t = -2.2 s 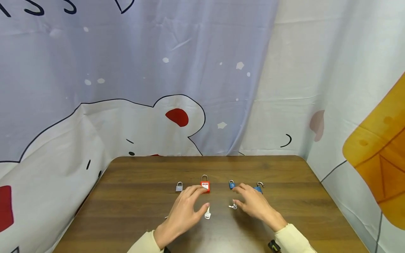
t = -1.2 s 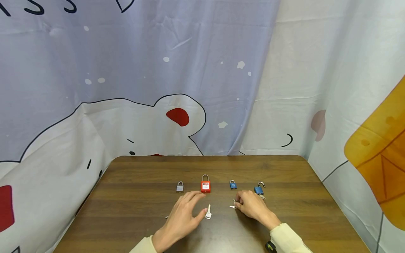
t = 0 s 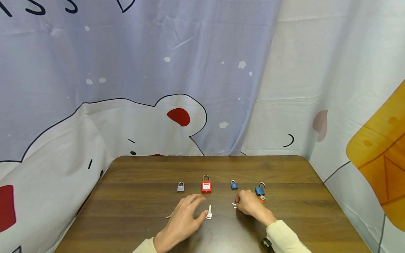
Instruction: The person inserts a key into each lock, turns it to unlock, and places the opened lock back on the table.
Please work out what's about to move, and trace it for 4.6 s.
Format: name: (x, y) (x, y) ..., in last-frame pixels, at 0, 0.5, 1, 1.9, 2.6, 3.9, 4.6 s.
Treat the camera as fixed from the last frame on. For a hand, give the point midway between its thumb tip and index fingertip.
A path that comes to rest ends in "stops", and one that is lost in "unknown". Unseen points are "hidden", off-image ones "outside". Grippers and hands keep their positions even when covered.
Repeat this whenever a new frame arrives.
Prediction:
small silver keys on a ring: (235, 205) (236, 207) (236, 206) (235, 196) (231, 186) (222, 184) (225, 190)
left hand: (205, 204) (206, 205) (205, 205) (204, 204) (204, 195) (214, 181) (217, 187)
right hand: (236, 202) (237, 204) (237, 202) (236, 195) (229, 183) (223, 183) (222, 186)

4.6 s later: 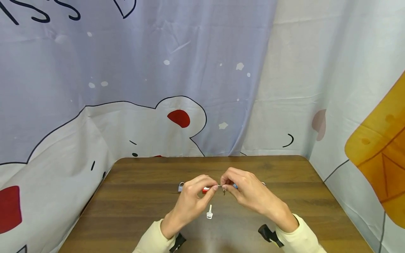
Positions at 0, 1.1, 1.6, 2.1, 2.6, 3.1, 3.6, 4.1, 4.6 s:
small silver keys on a ring: (223, 188) (219, 189) (221, 189) (229, 185) (242, 184) (247, 187) (250, 192) (250, 197) (249, 198)
left hand: (216, 185) (213, 188) (214, 187) (214, 174) (227, 169) (235, 171) (235, 173) (232, 181) (231, 183)
right hand: (220, 185) (217, 190) (220, 190) (228, 187) (242, 187) (246, 190) (250, 196) (250, 201) (249, 202)

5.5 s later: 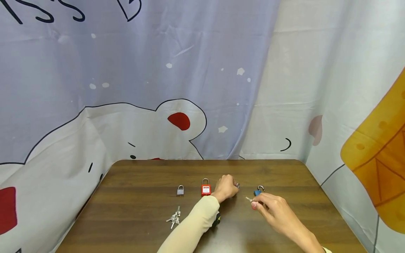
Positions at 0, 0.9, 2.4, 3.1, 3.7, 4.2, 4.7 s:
small silver keys on a ring: (249, 200) (252, 190) (222, 185) (218, 186) (220, 187) stops
small blue padlock: (237, 186) (236, 173) (218, 173) (216, 175) (220, 178) stops
left hand: (232, 187) (232, 175) (211, 173) (208, 176) (210, 178) (214, 180) (214, 180)
right hand: (249, 204) (250, 194) (221, 189) (217, 190) stops

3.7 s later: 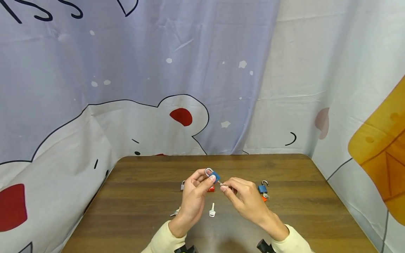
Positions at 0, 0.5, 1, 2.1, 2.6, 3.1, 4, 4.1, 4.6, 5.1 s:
small silver keys on a ring: (221, 183) (223, 185) (223, 185) (222, 189) (222, 192) (223, 193) (218, 200) hidden hidden hidden
small blue padlock: (215, 176) (217, 179) (217, 178) (217, 180) (217, 181) (218, 182) (218, 189) (218, 191) (218, 197) (217, 195)
left hand: (212, 175) (215, 177) (215, 177) (215, 179) (215, 180) (216, 181) (218, 189) (218, 191) (219, 196) (217, 195)
right hand: (219, 187) (219, 188) (219, 188) (218, 190) (220, 189) (225, 180) (220, 184) (220, 186) (220, 192) (221, 192)

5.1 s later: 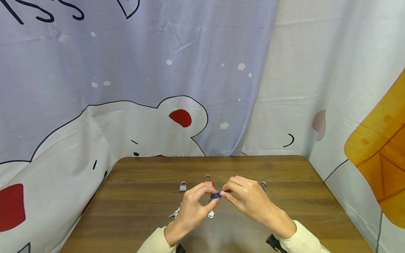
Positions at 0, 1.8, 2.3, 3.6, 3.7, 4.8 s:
small blue padlock: (216, 195) (218, 193) (216, 188) (235, 180) (235, 181) (238, 186)
left hand: (216, 195) (214, 192) (215, 186) (233, 180) (233, 181) (232, 187)
right hand: (220, 192) (224, 190) (231, 185) (233, 214) (233, 216) (233, 222)

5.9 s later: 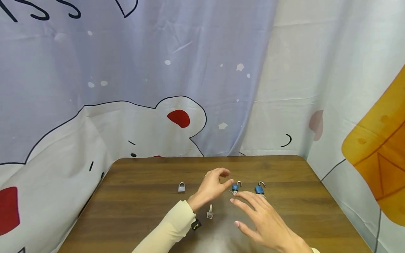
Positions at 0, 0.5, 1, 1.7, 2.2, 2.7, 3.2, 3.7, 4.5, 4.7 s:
left hand: (229, 176) (220, 180) (209, 181) (201, 188) (197, 193) (196, 195) (196, 197) stops
right hand: (230, 208) (227, 195) (223, 186) (215, 189) (212, 202) (210, 211) (206, 210) (211, 210) (213, 212) (213, 212)

